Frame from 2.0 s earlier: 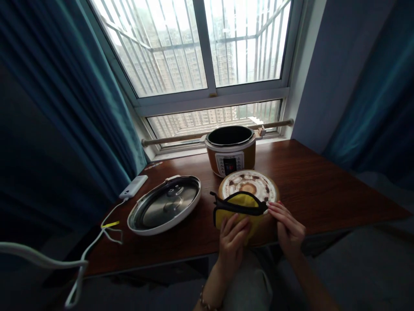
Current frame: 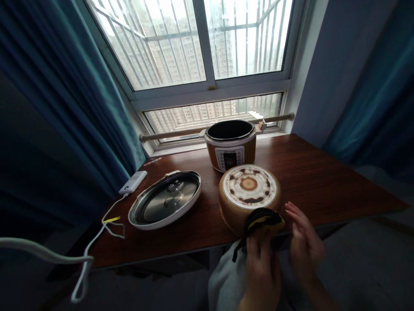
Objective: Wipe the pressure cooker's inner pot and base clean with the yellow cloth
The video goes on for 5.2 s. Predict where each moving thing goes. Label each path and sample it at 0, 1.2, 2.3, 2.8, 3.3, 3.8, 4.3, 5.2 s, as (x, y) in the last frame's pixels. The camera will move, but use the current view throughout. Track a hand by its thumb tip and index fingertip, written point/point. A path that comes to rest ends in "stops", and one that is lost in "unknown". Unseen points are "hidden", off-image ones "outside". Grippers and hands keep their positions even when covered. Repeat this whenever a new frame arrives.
yellow cloth with black trim: (262, 225) (274, 176) hidden hidden hidden (307, 206) (310, 198) (317, 206)
golden inner pot with black interior: (250, 200) (248, 196) (249, 199) (248, 199) (249, 199) (249, 199) (249, 199) (258, 208)
left hand: (271, 255)/(270, 231) (251, 223)/(249, 206) (250, 224)/(249, 209) (251, 225)/(249, 209) (251, 227)/(248, 210) (251, 226)/(249, 210) (251, 226)/(249, 210) (256, 262)/(257, 247)
right hand: (292, 227)/(284, 215) (275, 187)/(276, 175) unknown

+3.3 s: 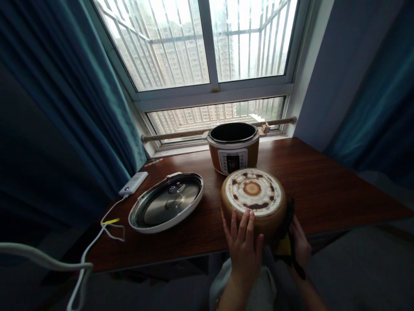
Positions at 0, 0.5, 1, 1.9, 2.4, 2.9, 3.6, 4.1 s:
yellow cloth with black trim: hidden (316, 212) (319, 204) (335, 215) stops
golden inner pot with black interior: (254, 204) (253, 203) (254, 204) (263, 213) (258, 214) (274, 204) (261, 207) (260, 207)
left hand: (256, 232)/(253, 215) (256, 232)/(254, 215) (256, 232)/(254, 215) (262, 270)/(263, 254) (249, 286)/(245, 257) (224, 263)/(231, 227) (229, 239)/(243, 235) (231, 234)/(245, 228)

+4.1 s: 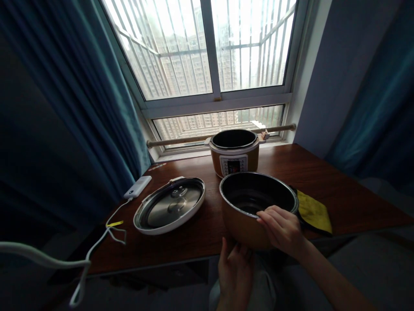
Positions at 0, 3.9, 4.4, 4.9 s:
yellow cloth with black trim: (314, 213) (284, 189) (284, 193) (294, 204)
golden inner pot with black interior: (258, 210) (257, 209) (256, 209) (262, 220)
right hand: (262, 221)/(255, 217) (281, 194)/(278, 193) (287, 202)/(285, 183) (296, 215)/(299, 194)

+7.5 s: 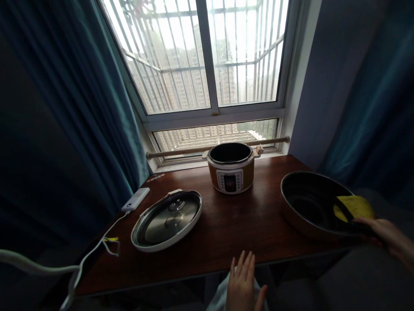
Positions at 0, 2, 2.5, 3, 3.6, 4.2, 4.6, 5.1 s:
yellow cloth with black trim: (354, 210) (254, 144) (253, 144) (258, 141) (253, 140) (267, 150) (275, 158) (279, 156)
pressure cooker base: (232, 168) (232, 168) (232, 168) (232, 168) (230, 172) (236, 187) (240, 202) (240, 205)
right hand: (352, 218)/(359, 230) (254, 142)/(256, 143) (250, 148)/(253, 148) (258, 144)/(256, 146) (253, 145)/(251, 145) (267, 157)/(265, 157) (274, 167)/(272, 165) (278, 165)/(274, 167)

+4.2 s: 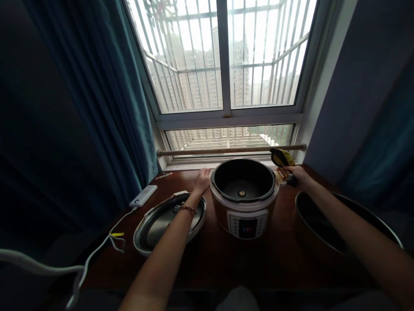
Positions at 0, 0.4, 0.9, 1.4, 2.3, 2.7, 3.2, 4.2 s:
yellow cloth with black trim: (282, 160) (291, 170) (296, 169) (277, 199) (269, 225) (271, 219) (269, 210) (236, 171)
pressure cooker base: (244, 198) (247, 216) (248, 219) (245, 223) stops
left hand: (207, 170)/(211, 173) (203, 184)/(208, 187) (204, 186)/(207, 185) (233, 238)/(234, 216) (229, 240)/(234, 221) (230, 240)/(235, 223) stops
right hand: (282, 168)/(279, 167) (290, 180)/(287, 178) (294, 179)/(290, 181) (289, 210)/(289, 193) (244, 226)/(245, 233) (258, 227)/(258, 230) (277, 213)/(273, 213) (246, 170)/(240, 169)

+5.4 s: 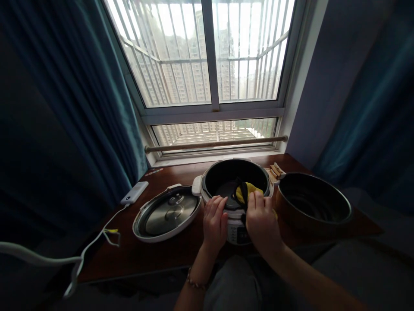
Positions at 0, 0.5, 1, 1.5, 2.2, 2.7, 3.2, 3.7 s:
yellow cloth with black trim: (247, 193) (229, 190) (226, 207) (209, 174) (227, 162) (216, 185) (233, 209) (206, 171)
left hand: (225, 213)/(228, 200) (225, 208)/(229, 193) (224, 203)/(229, 198) (213, 169)/(215, 168) (228, 159)/(227, 160) (222, 184)/(218, 182) (243, 202)/(243, 207) (235, 182)/(234, 178)
right hand: (254, 207)/(249, 194) (228, 209)/(216, 197) (258, 196)/(252, 200) (257, 198)/(256, 205) stops

